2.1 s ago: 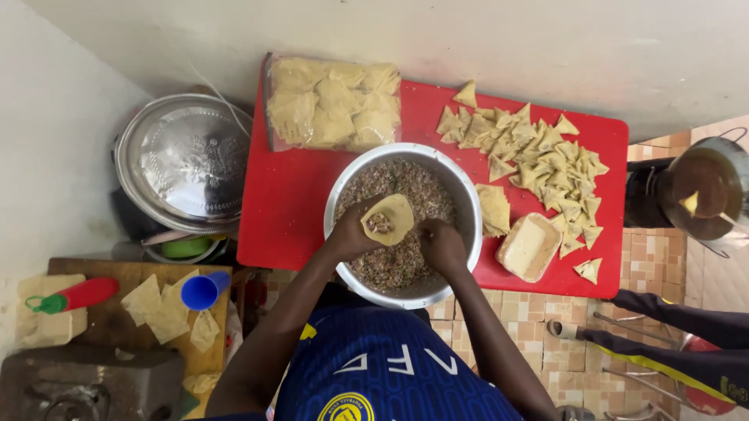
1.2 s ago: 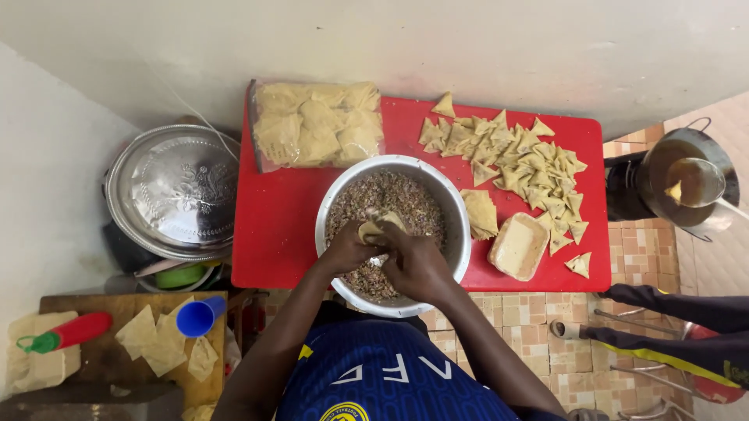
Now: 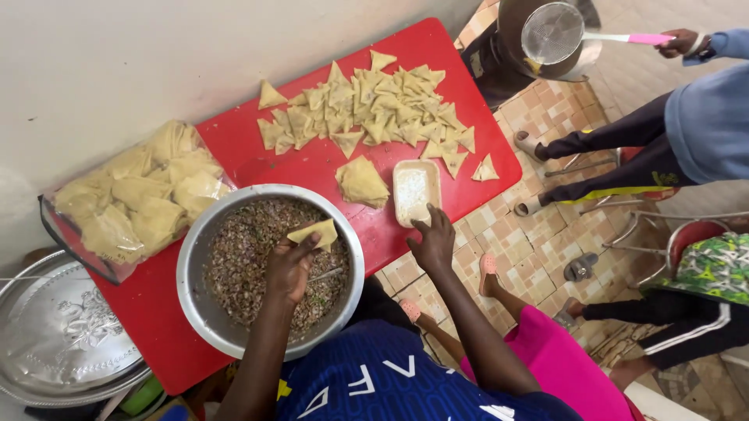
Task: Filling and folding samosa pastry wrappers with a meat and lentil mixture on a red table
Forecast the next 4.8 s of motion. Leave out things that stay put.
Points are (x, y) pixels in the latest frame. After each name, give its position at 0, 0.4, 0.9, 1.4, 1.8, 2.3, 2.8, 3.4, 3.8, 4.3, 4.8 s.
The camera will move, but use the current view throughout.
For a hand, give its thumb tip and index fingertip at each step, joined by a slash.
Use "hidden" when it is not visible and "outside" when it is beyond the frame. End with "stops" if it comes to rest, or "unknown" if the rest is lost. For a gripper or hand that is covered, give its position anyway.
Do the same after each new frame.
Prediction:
samosa pastry wrapper: (316, 234) (317, 229) (332, 243) (286, 245) (373, 214) (347, 141) (339, 150) stops
samosa pastry wrapper: hidden hidden hidden hidden hidden (356, 184) (352, 188) (290, 194) (290, 232) (263, 265) (249, 273)
left hand: (317, 235)/(314, 224) (323, 229)/(321, 216) (333, 262)/(326, 231) (285, 235)/(282, 222) (381, 212)/(365, 210) (358, 153)/(345, 137) (323, 222)/(318, 208) (300, 211)/(296, 199) (281, 254)/(258, 223) (259, 278)/(237, 236) (251, 283)/(233, 266)
right hand: (409, 240)/(413, 222) (398, 223)/(402, 215) (353, 255)/(359, 231) (284, 284)/(304, 249) (382, 238)/(393, 208) (368, 200)/(361, 190) (368, 178)/(366, 171) (324, 218)/(327, 198) (298, 222)/(303, 206) (262, 252)/(262, 233) (247, 268)/(245, 255)

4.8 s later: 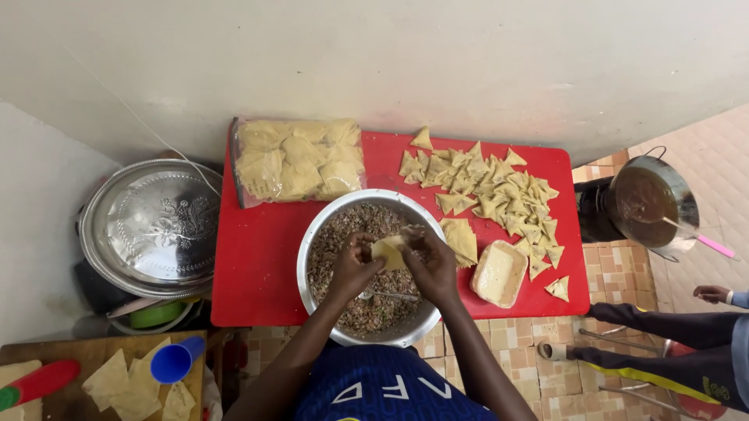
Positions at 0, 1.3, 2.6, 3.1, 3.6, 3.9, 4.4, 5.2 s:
samosa pastry wrapper: (390, 251) (341, 248) (367, 264) (354, 262) (367, 254) (373, 259) (376, 278) (436, 249)
metal spoon: (390, 295) hidden (383, 272) (385, 274) (390, 271) hidden hidden hidden
left hand: (382, 260)/(370, 240) (352, 272)/(343, 231) (373, 287)/(374, 252) (359, 293)/(354, 244) (385, 284)/(378, 265) (386, 284)/(386, 274) (402, 297)/(403, 284) (440, 247)/(436, 240)
right hand: (399, 246)/(404, 235) (385, 295)/(388, 289) (395, 279)/(396, 279) (379, 281)/(383, 260) (395, 285)/(388, 266) (383, 284)/(376, 248) (389, 280)/(388, 282) (482, 299)/(492, 287)

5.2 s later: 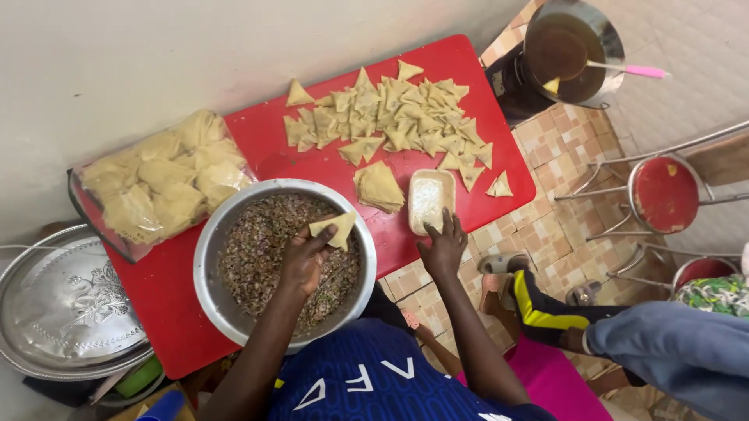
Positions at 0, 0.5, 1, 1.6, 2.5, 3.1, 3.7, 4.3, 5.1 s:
samosa pastry wrapper: (335, 229) (329, 228) (324, 254) (376, 225) hidden hidden hidden hidden hidden
samosa pastry wrapper: hidden hidden hidden (369, 193) (374, 184) (329, 214) (284, 233) stops
left hand: (335, 227)/(333, 218) (334, 233)/(332, 211) (336, 263)/(328, 230) (387, 235)/(377, 236) (347, 194)/(339, 183) (330, 233)/(324, 201) (274, 245)/(270, 239) (285, 251)/(267, 239) (274, 249)/(259, 239)
right hand: (419, 243)/(425, 226) (406, 227)/(426, 219) (313, 301)/(314, 260) (384, 240)/(394, 219) (394, 189)/(389, 182) (340, 209)/(342, 188) (291, 242)/(290, 221) stops

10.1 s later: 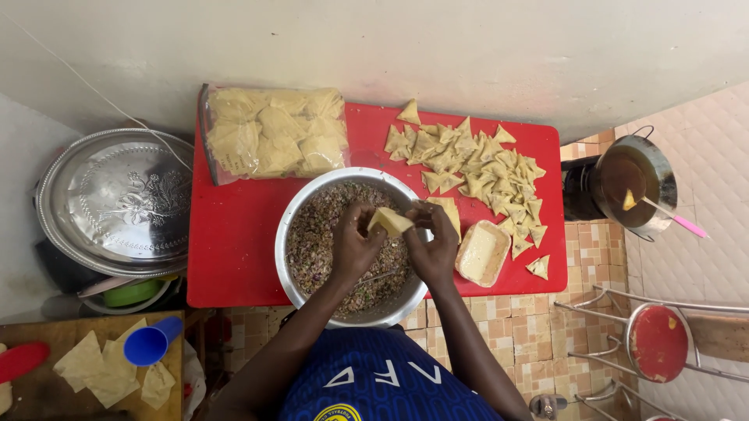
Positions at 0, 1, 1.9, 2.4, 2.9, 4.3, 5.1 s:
samosa pastry wrapper: (390, 221) (363, 241) (321, 231) (360, 242) (378, 249) (431, 247) (459, 239)
metal spoon: (377, 277) (377, 277) (358, 295) (384, 244) (380, 282) stops
left hand: (381, 224)/(375, 215) (364, 274)/(363, 226) (341, 264)/(330, 214) (364, 267)/(367, 223) (389, 282)/(393, 248) (435, 218)/(449, 218) (464, 243)/(465, 229)
right hand: (404, 221)/(412, 206) (377, 216)/(379, 213) (371, 295)/(366, 292) (396, 254)/(398, 252) (382, 233)/(393, 218) (434, 248)/(446, 230) (457, 271)/(462, 265)

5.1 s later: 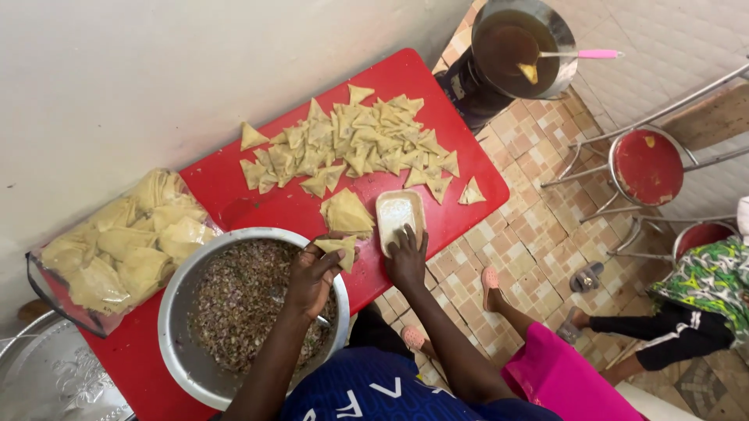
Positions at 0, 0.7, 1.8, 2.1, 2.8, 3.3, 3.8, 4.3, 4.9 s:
samosa pastry wrapper: (338, 250) (366, 232) (339, 115) hidden hidden hidden hidden hidden hidden
samosa pastry wrapper: (346, 212) (346, 212) (346, 212) (342, 209) (301, 246) (266, 266) (227, 314) (173, 331) (126, 354)
metal spoon: (320, 318) (320, 318) (320, 318) (320, 318) (320, 318) (320, 318) (320, 318) (293, 299) hidden
left hand: (343, 252)/(341, 235) (375, 248)/(367, 217) (359, 122)/(339, 115) (338, 157)/(326, 137) (299, 254)/(295, 223) (272, 274)/(263, 259) (249, 313)/(228, 274) (225, 350)/(209, 327) (199, 364)/(167, 338)
right hand: (387, 255)/(389, 246) (352, 269)/(361, 237) (397, 216)/(401, 196) (361, 233)/(351, 218) (318, 226)/(315, 214) (273, 274)/(273, 250) (231, 297)/(226, 284) (305, 312)/(313, 312) (299, 349)/(293, 345)

